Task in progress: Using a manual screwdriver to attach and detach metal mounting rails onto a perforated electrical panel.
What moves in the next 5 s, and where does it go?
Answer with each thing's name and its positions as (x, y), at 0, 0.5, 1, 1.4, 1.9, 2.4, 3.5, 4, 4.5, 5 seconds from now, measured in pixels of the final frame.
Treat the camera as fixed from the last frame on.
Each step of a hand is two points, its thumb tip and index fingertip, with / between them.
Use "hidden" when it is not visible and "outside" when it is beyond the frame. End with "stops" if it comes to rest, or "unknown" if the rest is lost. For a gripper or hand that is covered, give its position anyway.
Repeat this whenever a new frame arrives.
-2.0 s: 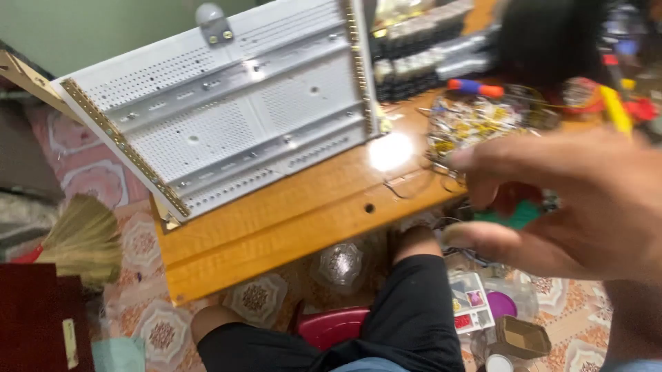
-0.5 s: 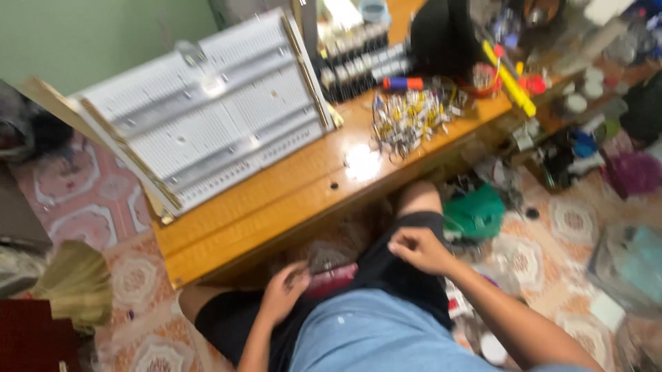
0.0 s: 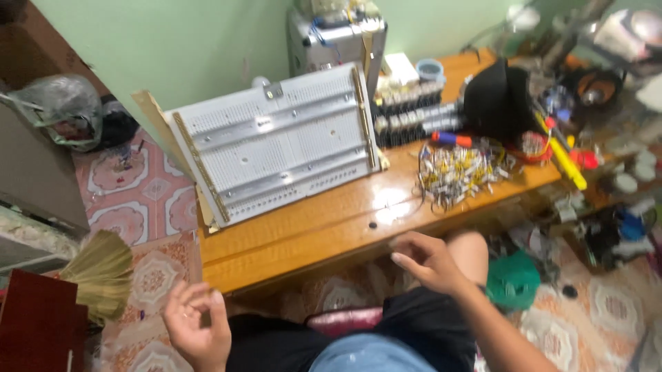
white power socket box: (399, 70) (399, 70) (399, 70) (399, 70) (399, 70) (399, 70) (399, 70) (393, 65) (391, 64) (410, 46)
left hand: (217, 293)/(186, 282) (228, 204)/(198, 188) (221, 203)/(209, 193) stops
right hand: (396, 254)/(394, 247) (364, 153)/(373, 137) (371, 164)/(371, 154) (369, 169)/(371, 160) (373, 159)/(375, 155) (373, 157)/(375, 148) (404, 55)/(411, 48) (383, 68)/(405, 66) (385, 70)/(405, 63) (402, 48)/(422, 39)

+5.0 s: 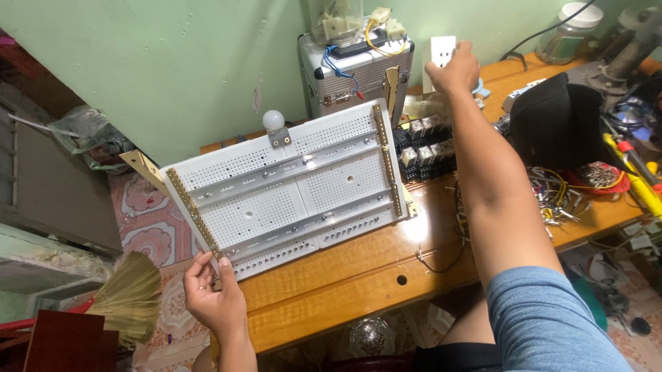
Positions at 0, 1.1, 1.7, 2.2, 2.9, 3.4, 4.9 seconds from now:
white power socket box: (441, 60) (371, 177) (364, 154) (365, 154) (469, 135) (472, 95) (418, 96)
right hand: (431, 64)/(455, 52) (359, 197)/(394, 162) (349, 172)/(382, 143) (348, 172)/(382, 144) (471, 147)/(488, 132) (471, 96)/(483, 92) (416, 90)/(423, 82)

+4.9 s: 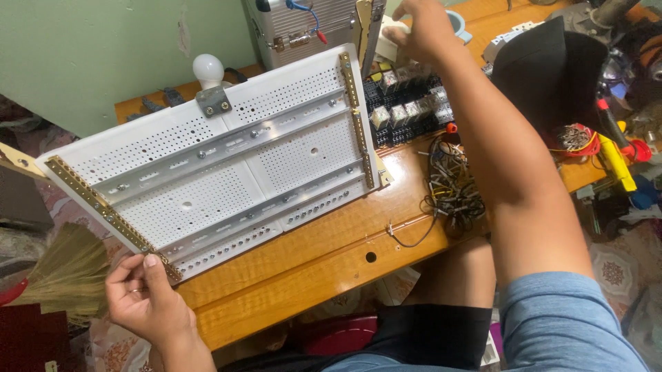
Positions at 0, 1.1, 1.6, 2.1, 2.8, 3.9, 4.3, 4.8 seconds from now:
white power socket box: (391, 38) (428, 78) stops
orange and blue screwdriver: (451, 128) (501, 128) (425, 136) (414, 145) (387, 135) (383, 144) (390, 145) (396, 137)
left hand: (148, 257)/(139, 261) (284, 200)/(277, 191) (343, 115)/(342, 100) (342, 113)/(341, 103) stops
right hand: (389, 31)/(399, 20) (489, 139)/(513, 114) (432, 144)/(442, 139) (421, 152)/(426, 152) (382, 148)/(378, 129) (384, 151)/(381, 133) (385, 147)/(389, 129) (391, 134)/(399, 115)

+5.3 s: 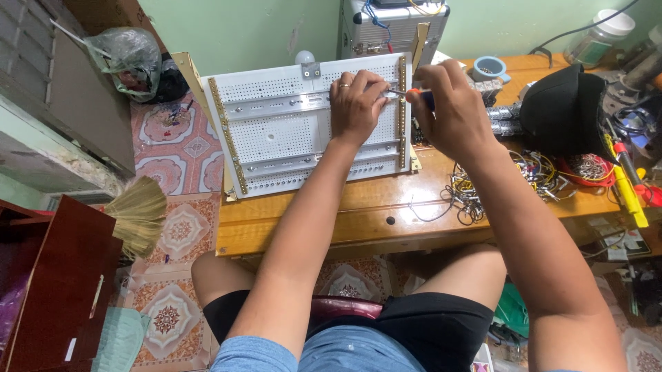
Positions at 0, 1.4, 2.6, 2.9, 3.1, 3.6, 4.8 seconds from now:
orange and blue screwdriver: (420, 97) (414, 101) (415, 90) (415, 90) (429, 87) (440, 157) (431, 214)
small metal screw: hidden hidden hidden hidden hidden (386, 136) (388, 179)
left hand: (386, 98)/(386, 86) (388, 80)/(380, 91) (388, 85)/(390, 85) (389, 82)/(386, 85) (389, 77)/(389, 80) (384, 134)/(387, 133) (388, 187)/(386, 172)
right hand: (409, 96)/(419, 79) (408, 105)/(417, 88) (414, 96)/(420, 91) (424, 94)/(421, 92) (430, 85)/(434, 83) (442, 158)/(443, 159) (429, 211)/(434, 214)

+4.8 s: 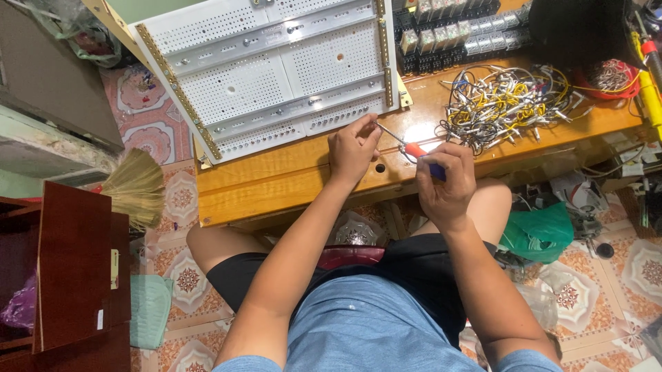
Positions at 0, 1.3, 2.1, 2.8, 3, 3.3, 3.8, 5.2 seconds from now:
orange and blue screwdriver: (424, 160) (404, 134) (403, 126) (406, 122) (407, 122) (409, 125) (409, 117) (416, 120)
small metal screw: (376, 123) (371, 111) (369, 108) stops
left hand: (377, 133)/(374, 115) (375, 130)/(361, 116) (347, 101)/(344, 81) (351, 100)/(342, 83) (351, 99)/(342, 83) (350, 99)/(342, 82) (351, 100)/(341, 81) (348, 105)/(340, 83)
right hand: (421, 157)/(427, 160) (407, 139)/(404, 140) (403, 136)/(409, 124) (399, 135)/(416, 117) (404, 132)/(427, 126) (411, 143)/(423, 129) (402, 125)/(436, 119) (409, 129)/(439, 125)

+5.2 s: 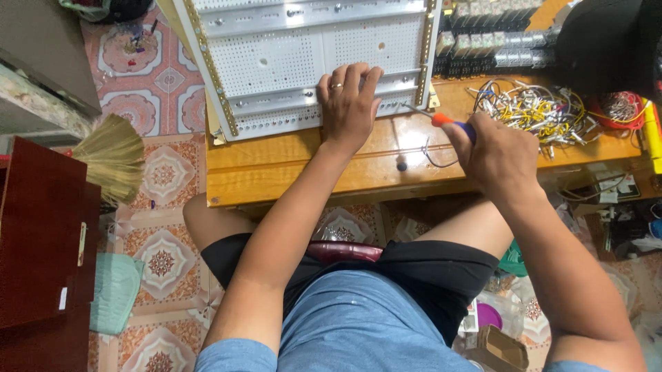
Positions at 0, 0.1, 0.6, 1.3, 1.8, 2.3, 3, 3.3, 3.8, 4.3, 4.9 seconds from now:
orange and blue screwdriver: (451, 124) (450, 130) (449, 130) (450, 124) (435, 125) (448, 124) (450, 124) (447, 126) (444, 128) (442, 121) (438, 119)
left hand: (379, 99)/(378, 75) (379, 100)/(378, 76) (375, 99)/(379, 75) (377, 98)/(381, 75) (380, 97)/(380, 75) (381, 97)/(380, 75) (381, 98)/(380, 76) (382, 97)/(380, 76) (385, 100)/(381, 76) (402, 108)/(404, 95) (408, 106)/(403, 107)
right hand: (444, 132)/(471, 132) (448, 142)/(464, 125) (444, 136)/(469, 130) (443, 136)/(473, 129) (430, 136)/(448, 125) (444, 133)/(473, 134) (443, 132)/(477, 133) (439, 136)/(471, 134) (443, 138)/(457, 118) (445, 137)/(456, 122) (442, 134)/(447, 113)

